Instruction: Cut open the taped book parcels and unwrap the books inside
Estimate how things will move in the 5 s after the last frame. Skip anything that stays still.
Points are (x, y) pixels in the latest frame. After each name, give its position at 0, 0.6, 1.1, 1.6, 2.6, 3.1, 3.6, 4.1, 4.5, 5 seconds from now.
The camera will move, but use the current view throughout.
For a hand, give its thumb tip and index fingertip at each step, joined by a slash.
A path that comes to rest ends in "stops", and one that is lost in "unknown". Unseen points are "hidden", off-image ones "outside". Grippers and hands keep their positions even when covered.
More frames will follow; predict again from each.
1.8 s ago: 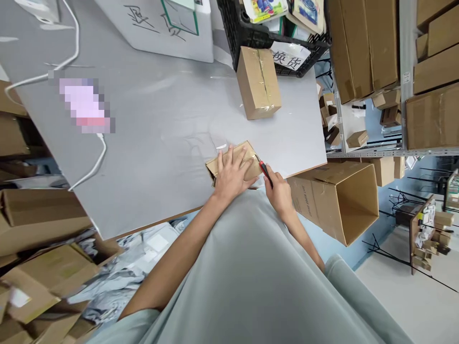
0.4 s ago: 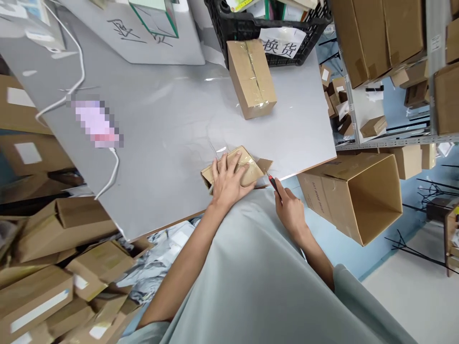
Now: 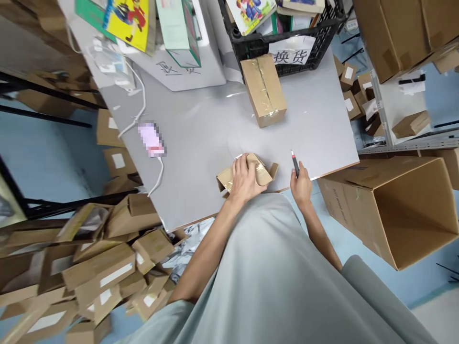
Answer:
small cardboard parcel box: (246, 174) (250, 168) (242, 170) (245, 172) (243, 167) (243, 168) (238, 169) (237, 170) (240, 170) (243, 170)
white foam wrapping sheet: hidden hidden (249, 171) (249, 171) (249, 171) (249, 171) (255, 166) (246, 168) (231, 168) (258, 108)
left hand: (266, 183)/(259, 161) (234, 191)/(216, 164) (220, 192)/(220, 184) (223, 204)/(229, 200) (227, 186)/(214, 170) (216, 182)/(207, 168) (251, 176)/(247, 173) (236, 179)/(234, 181) (215, 172)/(223, 165) (239, 126)/(240, 104)
right hand: (294, 171)/(298, 161) (300, 168)/(303, 161) (258, 164)/(253, 153) (246, 149)/(250, 149) (265, 176)/(264, 159) (278, 172)/(281, 159) (273, 173)/(273, 162) (270, 171)/(269, 163) (235, 171)/(235, 161) (260, 109)/(262, 110)

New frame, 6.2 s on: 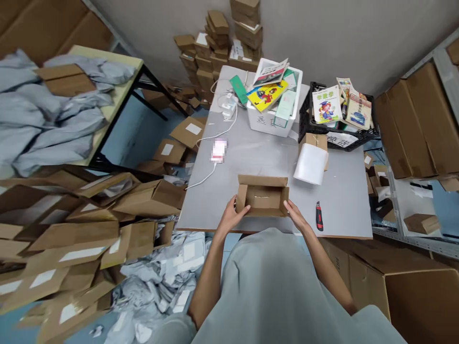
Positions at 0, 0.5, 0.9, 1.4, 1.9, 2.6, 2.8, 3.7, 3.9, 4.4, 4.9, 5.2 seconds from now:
small cardboard parcel box: (263, 197) (210, 198) (205, 196) (211, 196) stops
white foam wrapping sheet: (311, 164) (311, 164) (311, 164) (311, 163) (288, 187) (277, 207) (277, 208) (278, 209) (280, 205) (283, 206) (279, 203) (293, 203)
blue children's book: hidden hidden hidden hidden hidden hidden hidden (289, 204) (295, 203) (295, 205) (305, 202) (310, 203)
left hand: (250, 205)/(237, 194) (191, 211)/(176, 208) (234, 190)/(227, 179) (284, 190)/(281, 180) (290, 200)/(283, 189) (272, 207)/(271, 210) (268, 207)/(267, 210) (275, 205)/(273, 207) (270, 201)/(266, 204) (273, 203)/(267, 205) (264, 195)/(258, 196) (281, 200)/(279, 201)
right hand: (284, 200)/(280, 195) (233, 192)/(234, 188) (296, 186)/(292, 188) (315, 173)/(313, 174) (292, 203)/(292, 201) (279, 211)/(283, 201) (286, 208)/(289, 199) (287, 212)/(294, 198) (300, 211)/(302, 202) (283, 209)/(293, 197) (307, 210)/(309, 200) (309, 209)/(313, 206)

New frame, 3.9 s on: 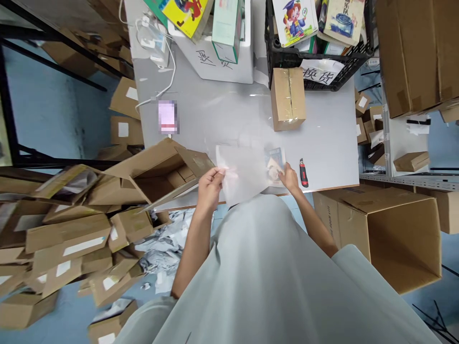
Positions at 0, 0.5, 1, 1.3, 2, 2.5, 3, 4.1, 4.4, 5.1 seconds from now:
white foam wrapping sheet: (242, 172) (237, 173) (234, 170) (262, 166) (244, 170) (243, 171) (253, 175) (267, 172) (269, 160) (241, 160)
blue children's book: (274, 165) (274, 168) (284, 162) (290, 163) (269, 169) (267, 169) (268, 170) (244, 175) (243, 172) (222, 178)
left hand: (226, 169)/(227, 173) (220, 171)/(218, 175) (207, 163)/(204, 166) (247, 165)/(248, 167) (249, 171)/(245, 169) (252, 172)/(250, 172) (259, 176)/(257, 176) (239, 177)/(246, 177) (239, 177)/(243, 174) (232, 189)/(211, 156)
right hand: (279, 173)/(281, 163) (260, 174)/(271, 159) (286, 171)/(289, 160) (289, 169)/(294, 166) (276, 170)/(273, 167) (269, 172)/(270, 162) (262, 176)/(262, 177) (256, 172)/(252, 169) (262, 163)/(266, 164) (235, 161)/(245, 162)

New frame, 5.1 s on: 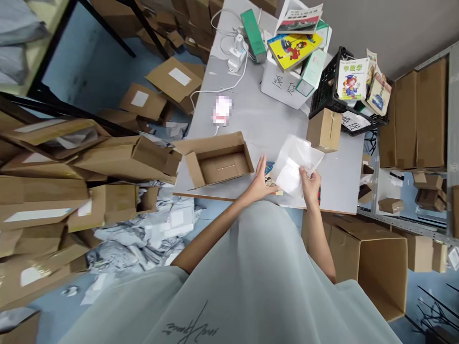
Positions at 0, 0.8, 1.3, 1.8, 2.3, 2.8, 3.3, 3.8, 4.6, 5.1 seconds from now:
white foam wrapping sheet: (296, 167) (228, 169) (218, 161) stops
blue children's book: (270, 178) (268, 176) (274, 179) (274, 178) (280, 178) (299, 171) (305, 171) (305, 175) (304, 177) (305, 173)
left hand: (280, 189)/(269, 157) (220, 166)/(223, 162) (263, 178)/(266, 172) (275, 181)/(268, 181) (283, 181)/(273, 181) (294, 177)/(284, 176) (302, 179)/(290, 175) (298, 181)/(288, 178) (297, 191)/(290, 171) unknown
right hand: (301, 167)/(300, 170) (227, 166)/(228, 167) (279, 170)/(278, 167) (279, 185)/(278, 182) (284, 185)/(283, 181) (313, 183)/(306, 178) (319, 185)/(313, 179) (322, 185)/(316, 182) (311, 186)/(306, 186) (326, 185)/(317, 185)

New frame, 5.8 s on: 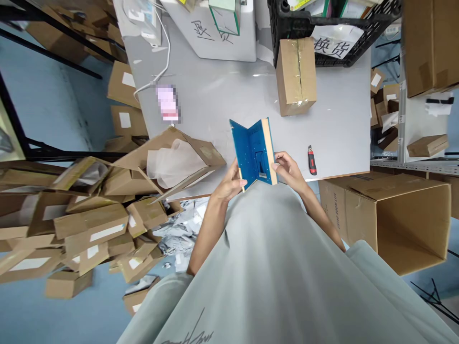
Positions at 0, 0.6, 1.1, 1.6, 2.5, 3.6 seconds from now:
blue children's book: (254, 153) (252, 155) (261, 155) stops
left hand: (248, 181)/(251, 158) (223, 165)/(235, 154) (259, 164)/(252, 149) (274, 171)/(272, 167) (259, 166)/(247, 172) (250, 165)/(245, 164)
right hand: (271, 165)/(273, 162) (286, 158)/(278, 153) (276, 156)/(274, 155) (273, 159)/(270, 158) (271, 161)/(278, 158) (280, 157)/(277, 158)

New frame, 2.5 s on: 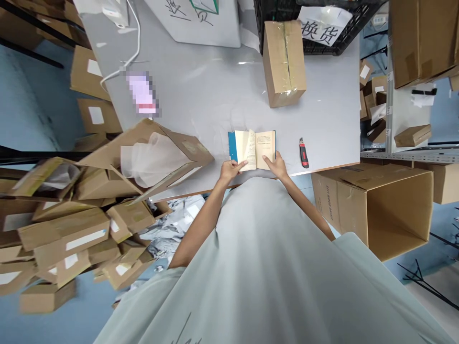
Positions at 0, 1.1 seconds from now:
left hand: (249, 161)/(236, 167) (240, 160)/(234, 160)
right hand: (262, 156)/(269, 152) (270, 150)/(268, 152)

